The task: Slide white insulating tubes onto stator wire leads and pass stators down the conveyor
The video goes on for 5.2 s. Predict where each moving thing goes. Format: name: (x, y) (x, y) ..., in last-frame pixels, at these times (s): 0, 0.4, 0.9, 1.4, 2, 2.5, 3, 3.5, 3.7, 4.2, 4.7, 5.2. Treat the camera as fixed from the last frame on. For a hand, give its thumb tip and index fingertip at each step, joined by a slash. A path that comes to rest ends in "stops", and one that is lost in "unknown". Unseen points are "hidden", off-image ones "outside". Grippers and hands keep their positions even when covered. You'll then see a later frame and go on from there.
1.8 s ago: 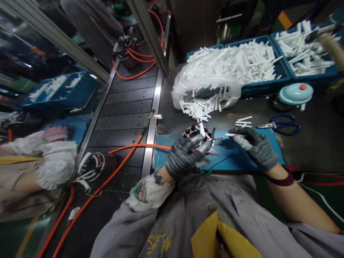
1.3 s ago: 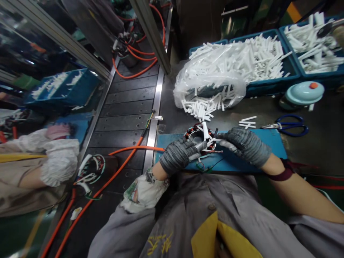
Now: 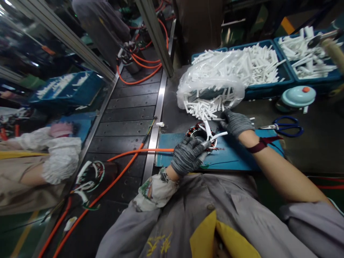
stator with orange cable: (201, 140) (201, 138) (201, 140) (201, 142) (201, 144) (201, 146) (203, 145) (182, 147) (143, 132) (112, 131) (108, 136) (108, 136)
orange cable with white plug: (141, 147) (141, 147) (141, 147) (141, 147) (141, 147) (141, 147) (141, 147) (141, 147) (141, 147) (141, 147) (124, 191) (131, 177)
white insulating tube: (219, 135) (219, 135) (219, 135) (219, 135) (219, 135) (219, 135) (220, 139) (194, 132) (162, 110) (128, 117) hidden hidden
white insulating tube: (221, 120) (232, 149) (212, 151) (216, 155) (214, 155) (217, 153) (217, 153) (192, 144) (165, 117) hidden hidden hidden
left hand: (206, 152)/(210, 144) (204, 153)/(210, 146) (207, 151)/(211, 144) (207, 151)/(209, 144) (207, 153)/(208, 143) (199, 151)/(201, 135) (205, 157)/(205, 146) (183, 151)/(185, 139) (161, 125)/(160, 120) (133, 127)/(123, 123) (144, 154)/(143, 149) (195, 161)/(196, 158)
right hand: (219, 122)/(220, 117) (234, 150)/(233, 148) (221, 157)/(216, 151) (215, 156)/(214, 151) (215, 158)/(214, 151) (229, 149)/(219, 153) (229, 155)/(226, 152) (228, 156)/(222, 153) stops

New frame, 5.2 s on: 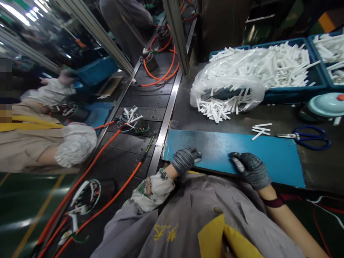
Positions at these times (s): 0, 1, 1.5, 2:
orange cable with white plug: (139, 165) (122, 191) (102, 179) (82, 168)
left hand: (201, 159)/(202, 156) (146, 148)/(139, 150) unknown

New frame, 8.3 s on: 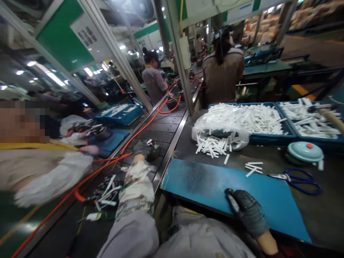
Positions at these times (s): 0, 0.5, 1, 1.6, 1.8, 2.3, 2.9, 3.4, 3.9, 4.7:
stator with orange cable: hidden hidden (182, 173) (205, 175) (203, 175) (201, 177) (199, 177) (201, 177) (203, 175) (204, 170)
right hand: (234, 198)/(226, 192) (232, 196)/(226, 190) (230, 195)/(229, 191) (224, 180)/(216, 170) (219, 178)/(208, 169) (206, 177)/(203, 172) (203, 173)/(204, 174) (211, 177)/(207, 171) (213, 174)/(212, 168) (227, 161)/(225, 160)

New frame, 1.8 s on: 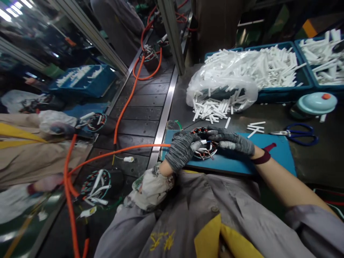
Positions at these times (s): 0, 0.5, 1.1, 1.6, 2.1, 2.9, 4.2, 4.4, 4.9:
white insulating tube: hidden hidden hidden hidden hidden hidden (222, 149) (214, 150) (217, 150)
left hand: (200, 141)/(199, 140) (198, 141)/(199, 141) (197, 147)/(199, 144) (205, 147)/(202, 143) (214, 145)/(208, 143) (214, 154)/(205, 125) (203, 153)/(207, 150) (202, 155)/(207, 151) (200, 151)/(203, 143)
right hand: (222, 145)/(209, 138) (208, 146)/(203, 141) (204, 143)/(204, 143) (213, 145)/(207, 139) (215, 142)/(212, 135) (226, 126)/(223, 125) (214, 154)/(210, 150) (216, 145)/(214, 161) (216, 138)/(212, 137)

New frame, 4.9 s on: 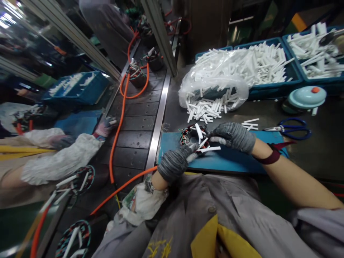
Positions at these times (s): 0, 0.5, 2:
white insulating tube: hidden (218, 116) (213, 141)
right hand: (210, 138)/(207, 137) (218, 120)/(216, 119) (218, 139)/(218, 140)

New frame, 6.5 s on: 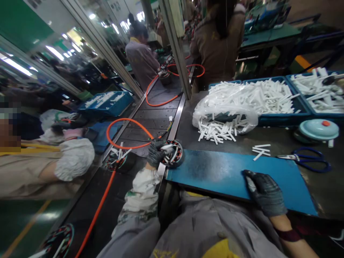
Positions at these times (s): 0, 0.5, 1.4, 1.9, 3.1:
stator with orange cable: (171, 153) (220, 171) (217, 172) (217, 173) (207, 165)
left hand: (174, 146)/(169, 148) (223, 179)/(226, 162) (216, 172)/(213, 169) (212, 175)/(218, 167) (213, 180)/(207, 156)
right hand: (248, 179)/(244, 172) (244, 178)/(240, 166) (220, 174)/(219, 168) (220, 173)/(218, 171) (226, 156)/(227, 150)

